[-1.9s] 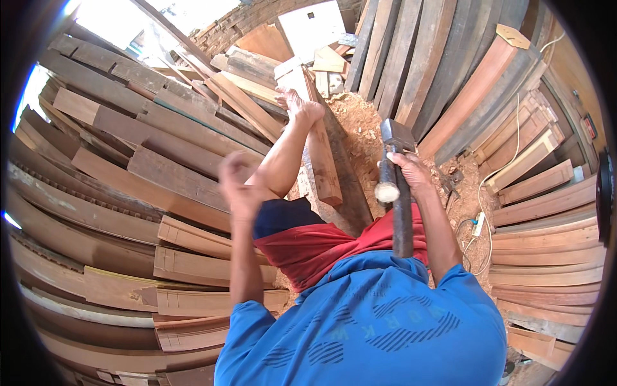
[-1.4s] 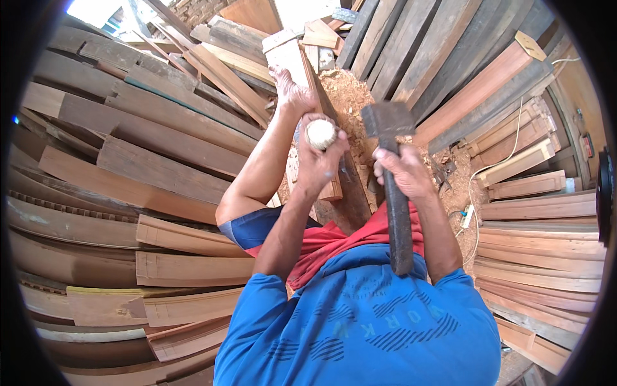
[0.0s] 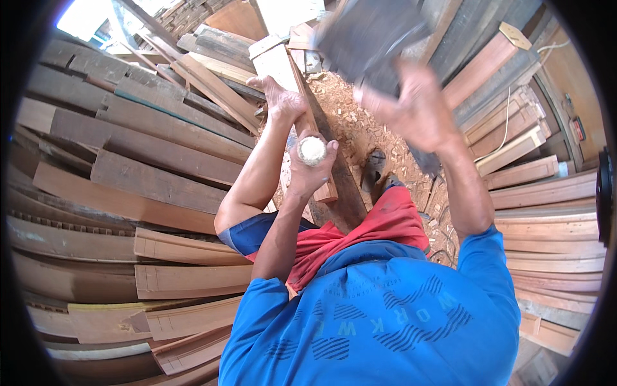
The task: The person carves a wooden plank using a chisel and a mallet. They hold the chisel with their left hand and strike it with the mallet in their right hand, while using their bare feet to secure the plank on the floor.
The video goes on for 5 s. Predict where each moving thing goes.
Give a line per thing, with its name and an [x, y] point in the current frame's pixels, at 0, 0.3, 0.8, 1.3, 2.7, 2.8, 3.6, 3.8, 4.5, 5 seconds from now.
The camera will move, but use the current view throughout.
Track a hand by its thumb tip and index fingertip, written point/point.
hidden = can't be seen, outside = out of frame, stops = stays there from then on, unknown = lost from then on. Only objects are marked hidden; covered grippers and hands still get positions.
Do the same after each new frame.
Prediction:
dark wooden mallet: [384, 63] [325, 71] [368, 43] [427, 54] [341, 99] [365, 36] [377, 43] [350, 132] [392, 55] [400, 76]
chisel with pale-topped handle: [311, 152] [304, 154] [304, 156] [307, 161] [309, 160] [308, 162] [314, 161] [314, 164] [310, 160] [310, 166]
left hand: [335, 144]/[326, 144] [329, 145]/[316, 142] [325, 148]/[314, 144] [329, 151]/[315, 141] [329, 152]/[321, 141] [329, 153]/[321, 143] [335, 154]/[326, 144] [336, 156]/[327, 146] [326, 151]/[320, 145] [334, 157]/[329, 150]
right hand: [362, 90]/[361, 68] [346, 107]/[341, 95] [349, 58]/[352, 60] outside [352, 125]/[351, 104] [359, 68]/[361, 43] [362, 52]/[363, 42] [363, 152]/[359, 132] [371, 67]/[376, 54] [364, 14]/[374, 9]

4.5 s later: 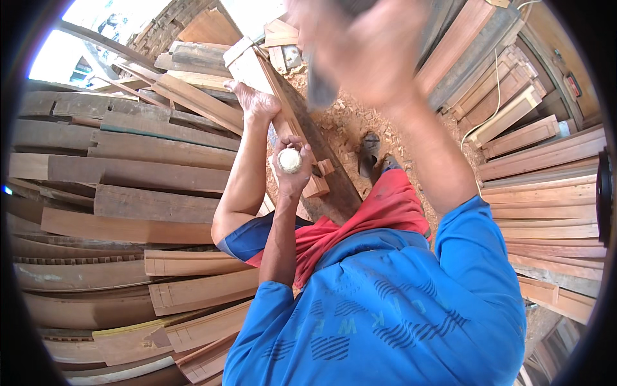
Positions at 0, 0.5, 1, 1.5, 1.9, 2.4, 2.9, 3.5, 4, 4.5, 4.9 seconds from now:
dark wooden mallet: [328, 43] [322, 69] [318, 99] [328, 28] [310, 110] [288, 90] [338, 140] [398, 149] [431, 65] [333, 40] [305, 126]
chisel with pale-topped handle: [290, 161] [291, 167] [320, 148] [296, 165] [297, 160] [290, 168] [305, 161] [297, 131] [301, 141] [282, 161] [283, 167]
left hand: [304, 149]/[297, 144] [314, 154]/[308, 148] [332, 143]/[325, 134] [312, 154]/[309, 148] [309, 147]/[305, 143] [311, 159]/[304, 149] [325, 150]/[318, 147] [318, 121]/[310, 121] [319, 133]/[313, 130] [307, 147]/[301, 146] [310, 154]/[304, 147]
right hand: [305, 63]/[311, 48] [258, 19]/[277, 6] [321, 133]/[316, 107] [289, 81]/[296, 62] [319, 139]/[314, 116] [288, 138]/[284, 109] [338, 164]/[338, 145] [376, 156]/[383, 156] [376, 68]/[384, 66] [317, 72]/[318, 42] [320, 142]/[318, 121]

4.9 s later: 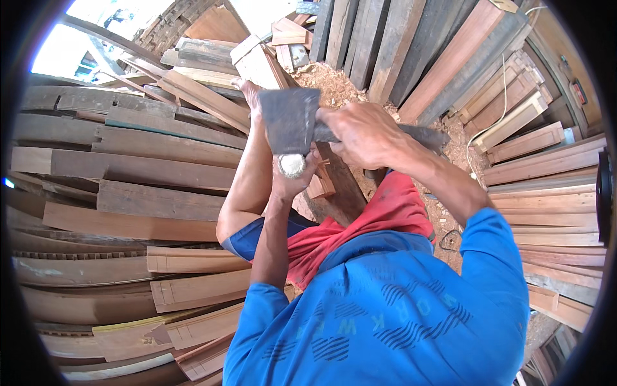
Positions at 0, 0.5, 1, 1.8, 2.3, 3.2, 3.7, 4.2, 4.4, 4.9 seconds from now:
dark wooden mallet: [316, 125] [409, 60] [305, 122] [325, 104] [422, 63] [320, 124] [326, 141] [326, 150] [349, 142] [410, 161]
chisel with pale-topped handle: [292, 165] [291, 151] [321, 172] [322, 143] [301, 137] [294, 169] [308, 170] [305, 176] [333, 160] [396, 167]
left hand: [319, 153]/[314, 146] [317, 137]/[308, 136] [335, 161]/[328, 148] [347, 137]/[342, 125] [324, 127]/[318, 126] [316, 157]/[314, 147] [329, 162]/[326, 155] [324, 165]/[321, 155] [343, 153]/[340, 140] [409, 160]/[410, 146]
right hand: [332, 143]/[330, 121] [372, 55]/[368, 38] [328, 145]/[318, 117] [330, 137]/[325, 112] [371, 76]/[380, 60] [334, 143]/[326, 122] [343, 157]/[337, 134] [340, 165]/[334, 142] [342, 167]/[341, 148] [404, 159]/[399, 155]

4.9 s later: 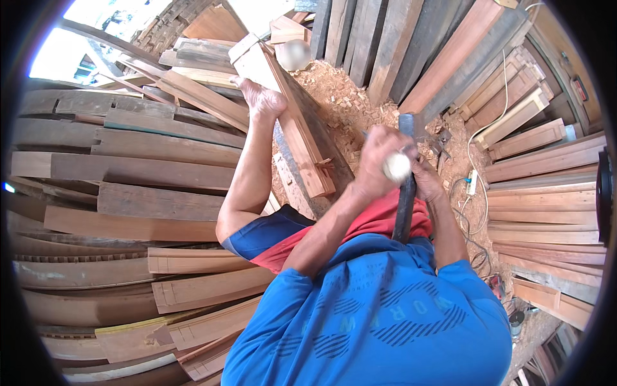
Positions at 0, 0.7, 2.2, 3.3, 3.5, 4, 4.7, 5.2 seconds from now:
dark wooden mallet: [409, 159] [397, 159] [367, 150] [424, 106] [439, 92] [370, 85] [397, 21] [323, 138]
chisel with pale-topped handle: [395, 166] [389, 191] [375, 198] [274, 165] [273, 167] [293, 178] [291, 172] [301, 177]
reddish carved wooden plank: [292, 116] [278, 123] [291, 124] stops
left hand: [408, 159]/[408, 145] [316, 167]/[290, 159] [375, 194]/[385, 178] [289, 151]/[285, 156] [288, 151]/[284, 158] [307, 162]/[304, 172] [307, 156]/[303, 159] [318, 162]/[314, 163]
right hand: [403, 157]/[399, 154] [387, 171]/[389, 164] [362, 162]/[355, 161] [399, 127]/[389, 92] [426, 108]/[404, 66] [328, 121]/[325, 116] [312, 66]/[318, 43] [337, 167]/[326, 139]

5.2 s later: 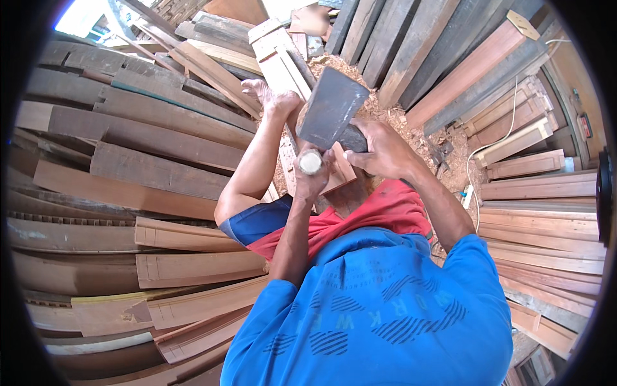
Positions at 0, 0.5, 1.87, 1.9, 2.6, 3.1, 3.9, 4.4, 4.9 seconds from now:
dark wooden mallet: [342, 125] [435, 116] [384, 158] [381, 164] [448, 98] [490, 132] [486, 108] [457, 114] [379, 151]
chisel with pale-topped handle: [309, 163] [351, 129] [344, 161] [342, 160] [324, 126] [371, 138] [369, 142] [359, 147] [290, 153]
left hand: [328, 150]/[324, 151] [370, 126]/[361, 115] [357, 168]/[355, 149] [357, 169]/[354, 149] [345, 120]/[337, 119] [391, 141]/[386, 133] [386, 148]/[384, 139] [380, 152]/[374, 145] [309, 145]/[300, 143]
right hand: [353, 156]/[345, 127] [413, 135]/[419, 128] [393, 179]/[396, 169] [391, 182]/[395, 172] [420, 109]/[428, 103] [474, 128]/[479, 126] [461, 100]/[465, 106] [435, 117]/[439, 121] [377, 174]/[384, 164]

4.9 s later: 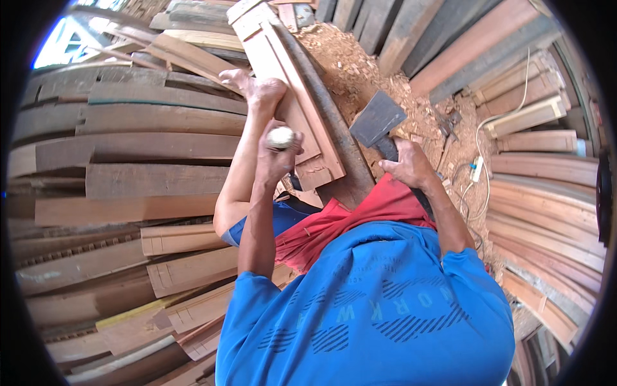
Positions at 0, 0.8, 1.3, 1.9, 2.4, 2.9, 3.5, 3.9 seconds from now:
dark wooden mallet: [384, 137] [354, 19] [319, 40] [319, 28] [309, 77] [402, 51] [307, 145] [365, 138]
chisel with pale-topped handle: [284, 148] [293, 127] [298, 126] [304, 126] [290, 145] [279, 163] [290, 171] [263, 177]
left hand: [304, 136]/[294, 134] [297, 102]/[294, 106] [304, 97]/[303, 105] [310, 101]/[307, 106] [301, 131]/[292, 133] [290, 146]/[285, 152] [308, 155]/[300, 153] [268, 157]/[261, 159]
right hand: [382, 163]/[390, 151] outside [277, 39]/[284, 32] [277, 24]/[287, 18] [316, 110]/[319, 92] [337, 89]/[348, 48] [331, 160]/[325, 135] [348, 171]/[347, 148]

